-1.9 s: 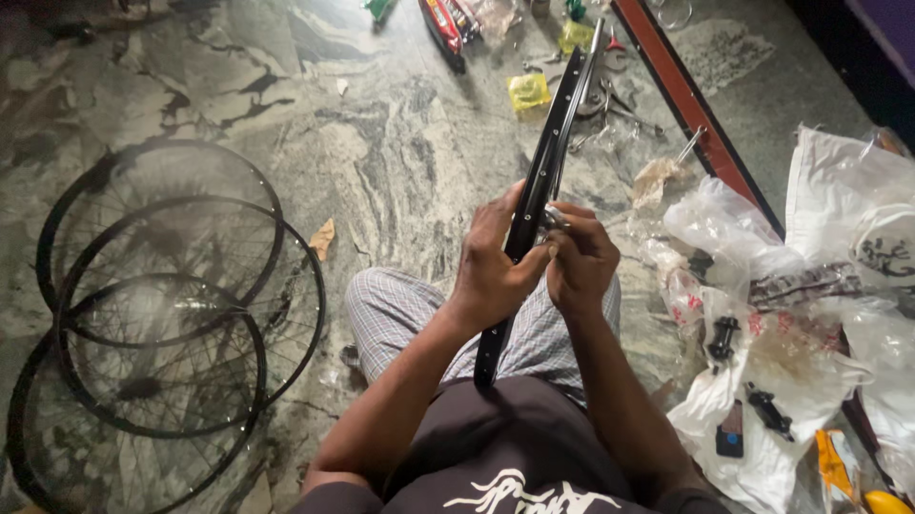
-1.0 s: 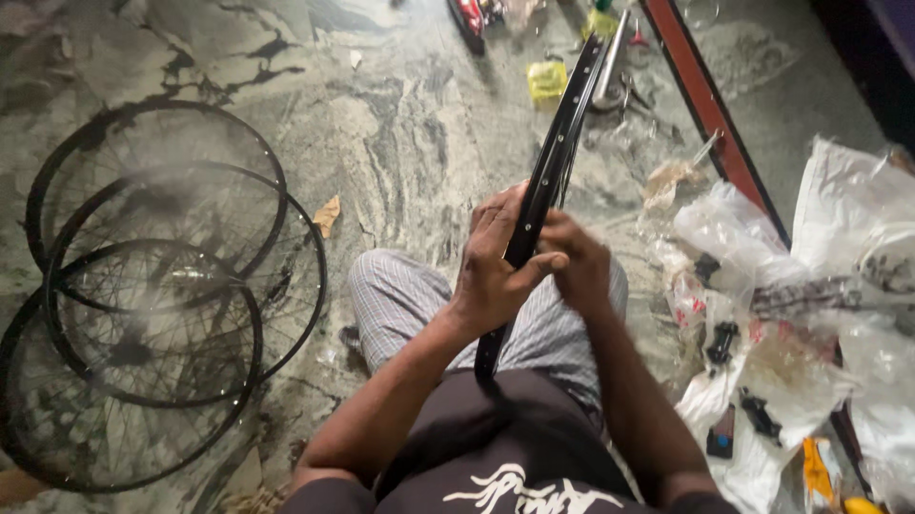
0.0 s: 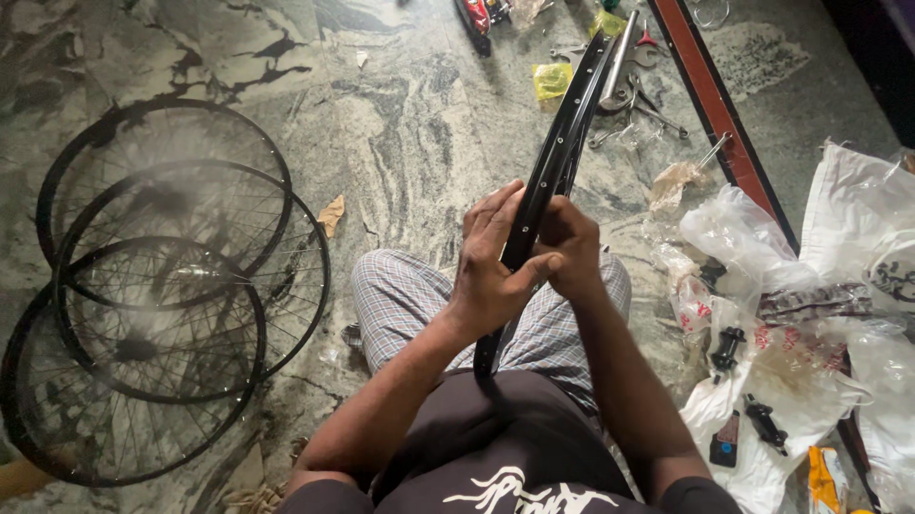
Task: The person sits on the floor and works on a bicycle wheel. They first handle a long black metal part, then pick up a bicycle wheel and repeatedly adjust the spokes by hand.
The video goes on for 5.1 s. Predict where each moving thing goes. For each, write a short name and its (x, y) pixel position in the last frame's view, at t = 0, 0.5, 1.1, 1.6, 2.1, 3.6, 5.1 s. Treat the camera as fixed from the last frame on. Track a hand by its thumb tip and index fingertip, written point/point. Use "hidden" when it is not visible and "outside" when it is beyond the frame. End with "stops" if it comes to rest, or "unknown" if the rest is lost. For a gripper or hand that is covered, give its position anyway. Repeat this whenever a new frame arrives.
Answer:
left hand: (560, 257)/(527, 188) (550, 260)/(536, 204) (574, 265)/(550, 198) (568, 260)/(541, 190) (567, 258)/(536, 190) stops
right hand: (528, 236)/(534, 208) (538, 241)/(544, 232) (538, 240)/(550, 227) (556, 244)/(548, 215) (520, 231)/(527, 226) (525, 228)/(533, 230) (534, 219)/(545, 202)

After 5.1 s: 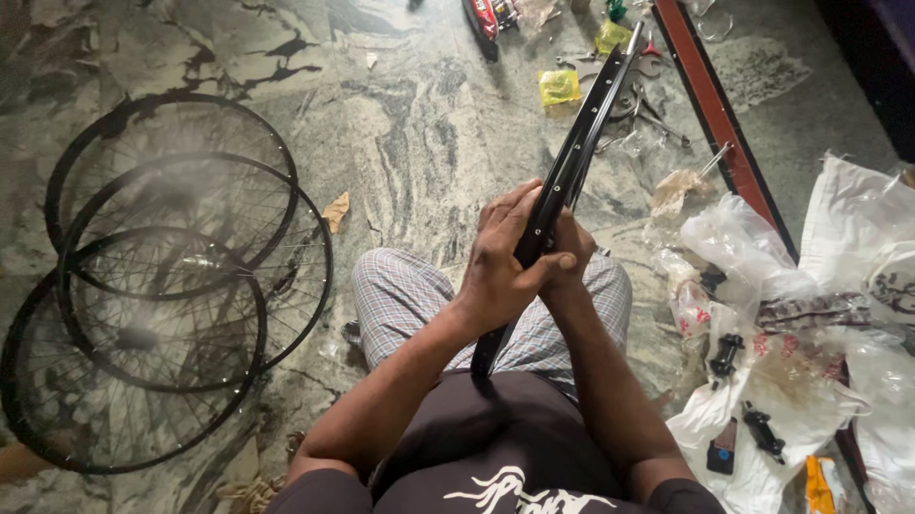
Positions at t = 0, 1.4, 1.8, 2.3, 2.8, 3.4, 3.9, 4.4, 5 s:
small round metal spoke wrench: hidden hidden (554, 256) (550, 233) hidden hidden hidden hidden (554, 249)
left hand: (571, 260)/(543, 187) (568, 275)/(541, 201) (566, 270)/(545, 205) (557, 257)/(551, 209) (568, 259)/(550, 191) (572, 265)/(550, 198) (564, 258)/(545, 190) (572, 269)/(552, 203) (572, 267)/(550, 201)
right hand: (542, 218)/(553, 202) (546, 253)/(543, 225) (542, 232)/(550, 238) (544, 240)/(540, 226) (573, 248)/(531, 213) (530, 237)/(543, 250) (556, 238)/(536, 224) (526, 238)/(542, 248) (540, 256)/(539, 230)

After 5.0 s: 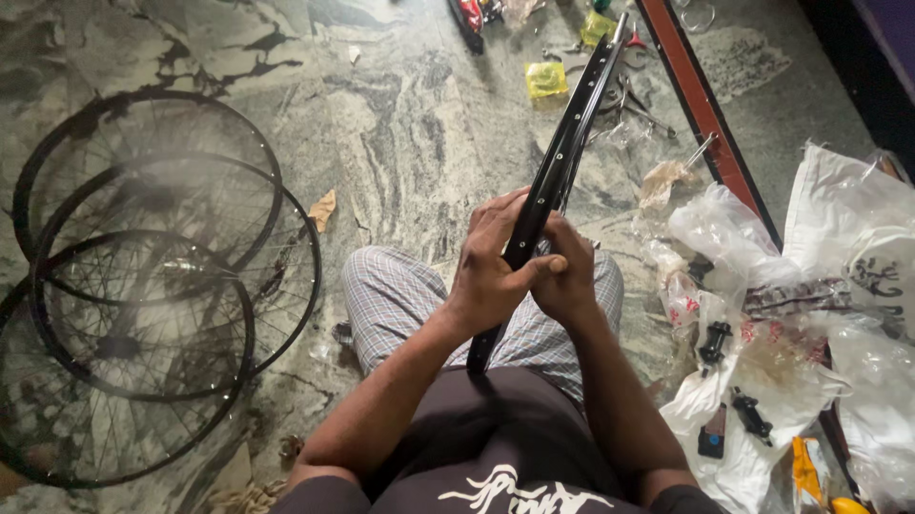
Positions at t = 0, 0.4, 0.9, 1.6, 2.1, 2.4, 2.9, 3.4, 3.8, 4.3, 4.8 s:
small round metal spoke wrench: (545, 246) hidden hidden (539, 222) (540, 236) (540, 244) hidden hidden hidden (533, 230) hidden
left hand: (564, 264)/(540, 198) (561, 267)/(536, 199) (551, 263)/(526, 199) (548, 232)/(533, 206) (544, 259)/(524, 200) (556, 265)/(540, 206) (548, 265)/(529, 204) (550, 270)/(528, 210) (552, 263)/(533, 202) (541, 260)/(516, 194) (552, 263)/(525, 190)
right hand: (531, 254)/(529, 227) (523, 241)/(536, 247) (529, 249)/(522, 223) (542, 240)/(544, 238) (528, 231)/(512, 222) (529, 249)/(527, 230) (527, 243)/(528, 238) (517, 246)/(529, 237) (517, 252)/(529, 250) (529, 235)/(525, 217) (525, 239)/(523, 215)

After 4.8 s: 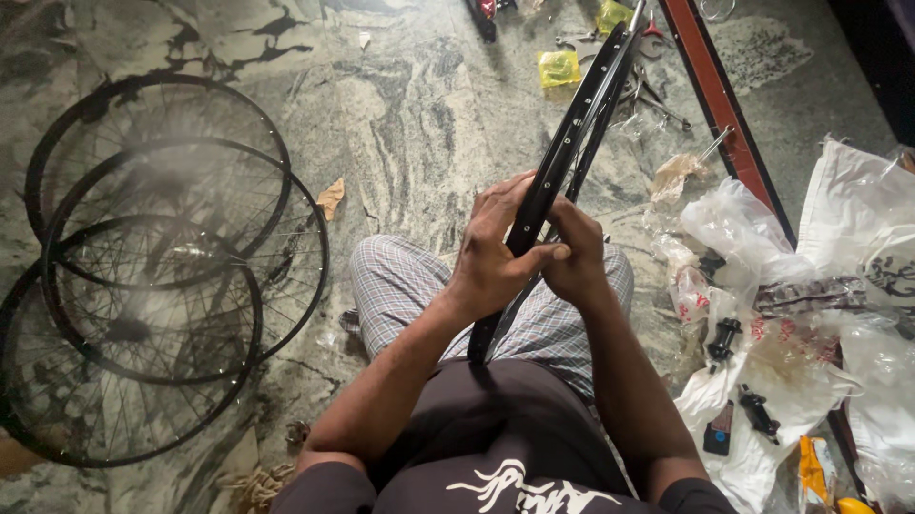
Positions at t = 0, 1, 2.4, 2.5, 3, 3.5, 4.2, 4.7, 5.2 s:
black spoked bicycle wheel with silver hub: (549, 196) (558, 190) (563, 200) (561, 200) (565, 200) (556, 201) (561, 200) (564, 204) (571, 204)
left hand: (563, 255)/(538, 179) (566, 264)/(536, 187) (574, 260)/(547, 185) (571, 258)/(545, 183) (576, 260)/(555, 189) (568, 251)/(544, 182) (575, 259)/(554, 190) (580, 255)/(544, 170) (584, 266)/(558, 187)
right hand: (535, 230)/(534, 206) (554, 226)/(555, 210) (523, 227)/(536, 218) (520, 240)/(531, 230) (529, 233)/(552, 241) (544, 232)/(539, 207) (575, 221)/(580, 213) (569, 205)/(550, 182) (550, 208)/(567, 215)

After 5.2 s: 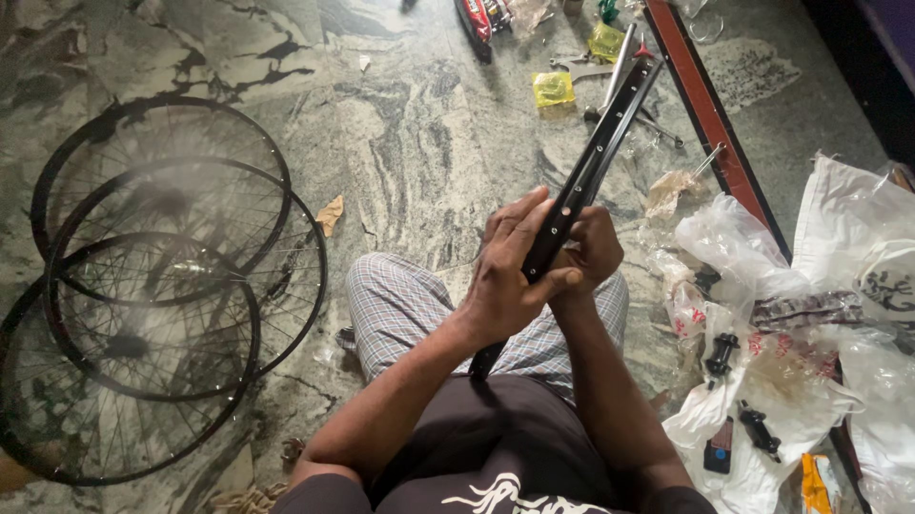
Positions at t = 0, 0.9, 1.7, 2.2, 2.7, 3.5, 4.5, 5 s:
black spoked bicycle wheel with silver hub: (565, 218) (566, 226) (577, 230) (565, 223) (560, 222) (562, 227) (659, 214) (712, 248)
left hand: (579, 278)/(551, 202) (541, 204)/(545, 178) (549, 196)/(532, 214) (526, 197)/(520, 210) (525, 199)/(518, 209) (526, 201)/(521, 213) (658, 282)/(658, 228) (656, 333)/(657, 283)
right hand: (544, 223)/(562, 229) (569, 260)/(575, 227) (599, 190)/(584, 215) (580, 210)/(574, 223) (572, 217)/(574, 222) (583, 215)/(578, 226) (720, 260)/(696, 229) (827, 296)/(819, 305)

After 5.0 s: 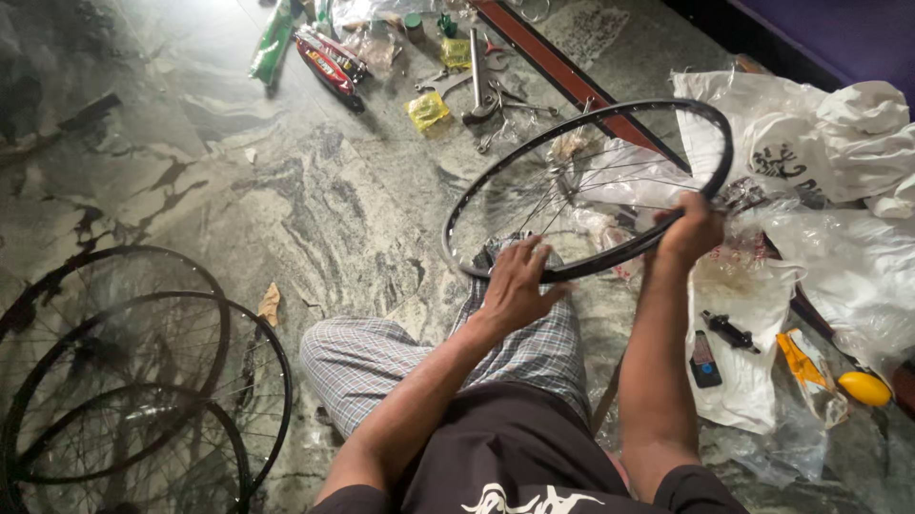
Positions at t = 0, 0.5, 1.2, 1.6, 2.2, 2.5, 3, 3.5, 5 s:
black spoked bicycle wheel with silver hub: (586, 191) (622, 159) (609, 159) stops
small round metal spoke wrench: hidden hidden (416, 293) (415, 294) (423, 289) (421, 294) (422, 298) (418, 301) (417, 316)
left hand: (565, 288)/(546, 244) (531, 295)/(519, 269) (661, 370)/(648, 363) (639, 344)/(631, 339) (632, 333)/(628, 324) (686, 367)/(679, 365) (654, 348)/(645, 353) (652, 315)/(640, 313) (603, 297)/(597, 298)
right hand: (691, 193)/(689, 202) (677, 226)/(682, 231) (419, 306)/(428, 299) (419, 310)/(426, 304) (427, 301)/(433, 298) (422, 302)/(428, 297) (428, 308)/(429, 305) (418, 311)/(424, 305) (422, 326)/(428, 318)

